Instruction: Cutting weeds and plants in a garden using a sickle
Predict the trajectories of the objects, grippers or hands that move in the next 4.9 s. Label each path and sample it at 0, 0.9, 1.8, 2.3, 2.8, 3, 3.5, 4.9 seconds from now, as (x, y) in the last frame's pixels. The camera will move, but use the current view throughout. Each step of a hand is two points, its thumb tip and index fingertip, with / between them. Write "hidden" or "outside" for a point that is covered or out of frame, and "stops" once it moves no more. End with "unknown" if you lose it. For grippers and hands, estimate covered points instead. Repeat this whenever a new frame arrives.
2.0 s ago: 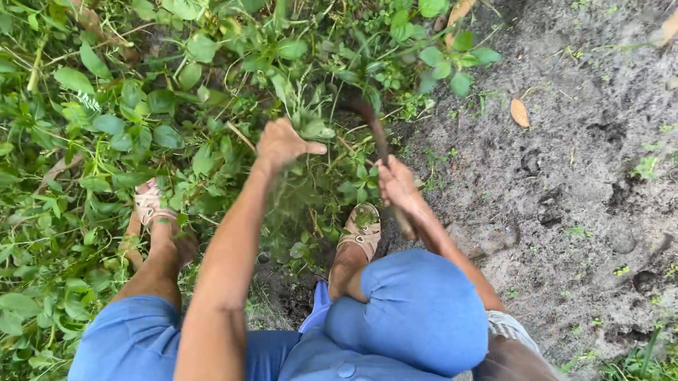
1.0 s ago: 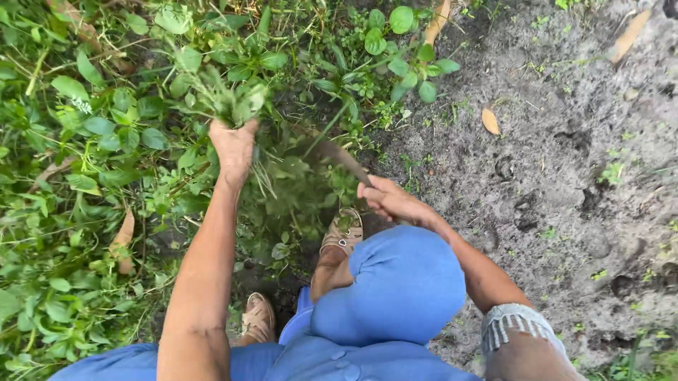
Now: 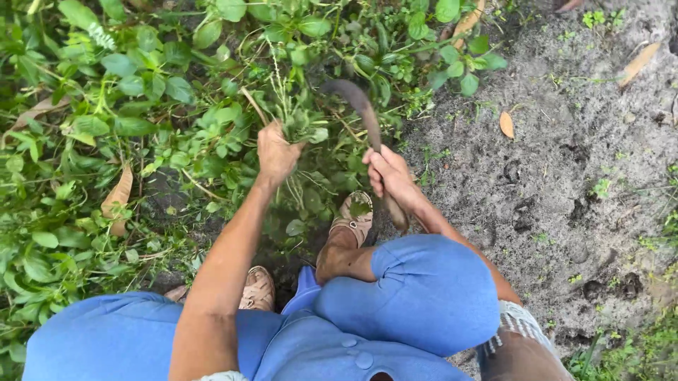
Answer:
curved sickle with wooden handle: (374, 138) (397, 129) (400, 149) (292, 58) (301, 89) (258, 73) (317, 157) (287, 177)
large bunch of leafy weeds: (293, 132) (268, 99) (351, 74) (170, 17) (225, 90) (288, 97) outside (202, 141)
left hand: (309, 138)/(302, 126) (285, 109)/(287, 89) (362, 105)/(359, 71) (191, 34)/(179, 8) (241, 144)/(238, 102) (280, 118)/(276, 104) outside (185, 172)/(179, 149)
right hand: (374, 154)/(365, 161) (391, 150)/(386, 156) (400, 172)/(400, 180) (299, 78)/(295, 85) (301, 118)/(292, 113) (277, 138)/(271, 133) (321, 183)/(310, 184) (297, 198)/(292, 200)

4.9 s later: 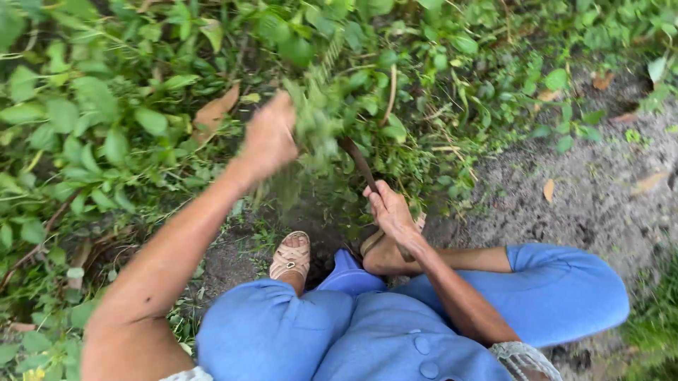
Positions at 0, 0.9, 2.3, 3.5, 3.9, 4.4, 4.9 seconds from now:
curved sickle with wooden handle: (366, 175) (203, 74) (216, 116) (165, 58) (117, 24) (232, 102) (132, 154)
large bunch of leafy weeds: (310, 122) (206, 139) (64, 359) hidden hidden hidden hidden
left hand: (282, 146)/(287, 123) (231, 140)/(238, 137) (67, 370)/(2, 379) (69, 10)/outside (66, 3)/(78, 5) outside (103, 154)/(81, 161)
right hand: (371, 195)/(364, 196) (220, 101)/(211, 104) (236, 146)/(225, 148) (186, 82)/(172, 81) (140, 45)/(133, 50) (249, 131)/(237, 131) (163, 177)/(151, 179)

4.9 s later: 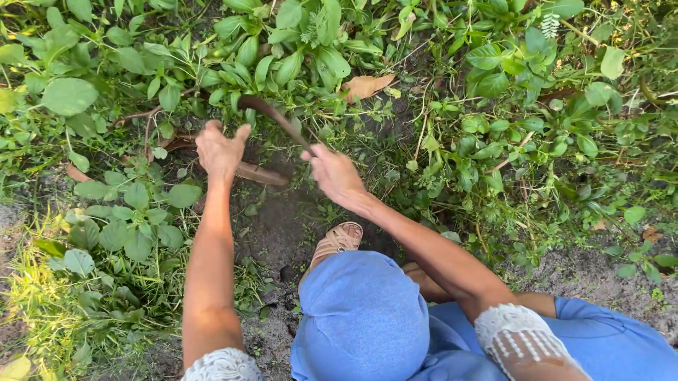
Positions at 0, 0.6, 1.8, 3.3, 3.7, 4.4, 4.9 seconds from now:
curved sickle with wooden handle: (297, 137) (275, 165) (371, 204) (395, 200) (391, 206) (358, 229) (355, 207)
small handful of weed sprigs: hidden (224, 141) (332, 171) (344, 188) (276, 171) (244, 168) (250, 184)
left hand: (247, 128)/(222, 128) (212, 136)/(220, 130) (329, 177)/(330, 175) (341, 207)/(338, 203) (293, 165)/(295, 164) (264, 156)/(259, 157) (271, 176)/(264, 183)
right hand: (314, 164)/(301, 162) (294, 183)/(289, 183) (380, 225)/(372, 223) (399, 221)/(388, 221) (398, 230)/(388, 228) (375, 248)/(376, 249) (366, 222)/(360, 219)

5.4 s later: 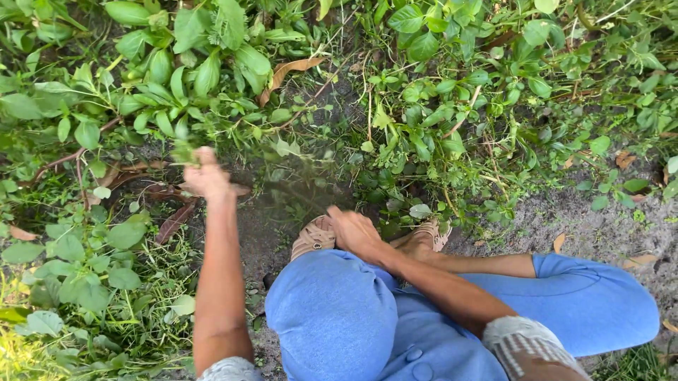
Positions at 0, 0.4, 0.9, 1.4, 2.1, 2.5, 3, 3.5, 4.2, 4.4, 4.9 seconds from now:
curved sickle with wooden handle: (316, 206) (434, 147) (383, 143) (441, 166) (467, 175) (468, 186) (478, 161) (557, 195) (517, 246) (533, 239) (503, 247)
small handful of weed sprigs: (189, 153) (331, 104) (350, 87) (360, 102) (173, 307) hidden hidden hidden hidden hidden hidden
left hand: (209, 146)/(203, 151) (354, 113)/(352, 97) (357, 104)/(354, 99) (373, 102)/(364, 107) (192, 319)/(180, 316) (228, 290)/(220, 298) (410, 177)/(408, 172) (418, 167)/(416, 163) (384, 227)/(391, 198) (439, 232)/(437, 184) (456, 197)/(481, 178)
right hand: (334, 228)/(333, 226) (425, 167)/(416, 165) (385, 167)/(378, 172) (436, 192)/(426, 194) (453, 204)/(444, 204) (460, 215)/(450, 214) (498, 195)/(500, 179) (568, 218)/(582, 212) (514, 269)/(508, 263) (521, 259)/(515, 254) (493, 263)/(488, 258)

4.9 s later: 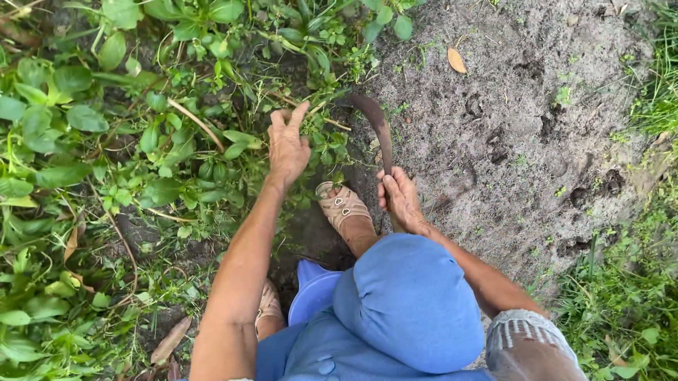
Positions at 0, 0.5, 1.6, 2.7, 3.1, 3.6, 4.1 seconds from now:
curved sickle with wooden handle: (386, 153) (319, 142) (400, 145) (364, 224) (414, 187) (360, 117) (347, 165)
handful of green weed stems: hidden (276, 107) (214, 72) (257, 153) (232, 41) (288, 72) (232, 30)
left hand: (301, 144)/(306, 107) (283, 112)/(285, 111) (211, 86)/(231, 84) (264, 168)/(260, 173) (233, 51)/(234, 52) (294, 80)/(293, 82) (217, 32)/(231, 37)
right hand: (387, 177)/(378, 176) (330, 165)/(331, 169) (393, 168)/(386, 167) (378, 247)/(371, 249) (413, 203)/(407, 207) (356, 136)/(363, 143) (362, 181)/(371, 191)

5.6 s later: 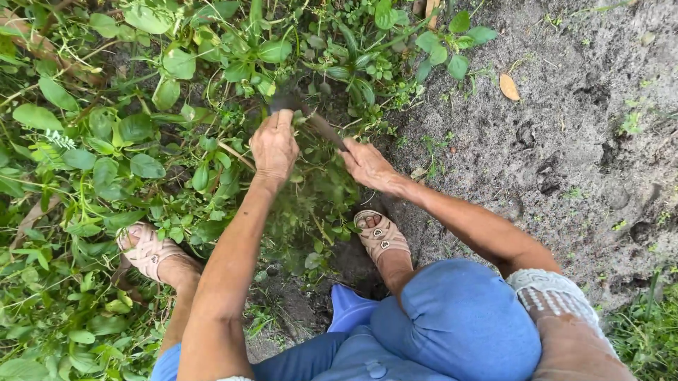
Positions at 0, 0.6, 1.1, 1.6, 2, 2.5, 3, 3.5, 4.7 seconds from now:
curved sickle with wooden handle: (332, 135) (365, 129) (293, 129) (241, 166) (266, 153) (287, 142) (367, 93) (363, 140) (331, 22)
handful of green weed stems: (288, 119) (222, 107) (223, 107) (223, 92) (232, 101) (218, 97) (273, 68) (242, 42) (233, 2)
left hand: (288, 127)/(290, 123) (248, 121)/(231, 121) (228, 123)/(225, 117) (227, 108)/(226, 109) (230, 118)/(232, 111) (207, 110)/(207, 105) (288, 69)/(275, 52) (241, 41)/(240, 54) outside
right hand: (347, 156)/(341, 156) (374, 153)/(370, 159) (300, 150)/(304, 155) (304, 208)/(292, 209) (244, 201)/(243, 210) (303, 166)/(299, 162) (364, 117)/(358, 122) (371, 158)/(369, 164) (322, 34)/(319, 39)

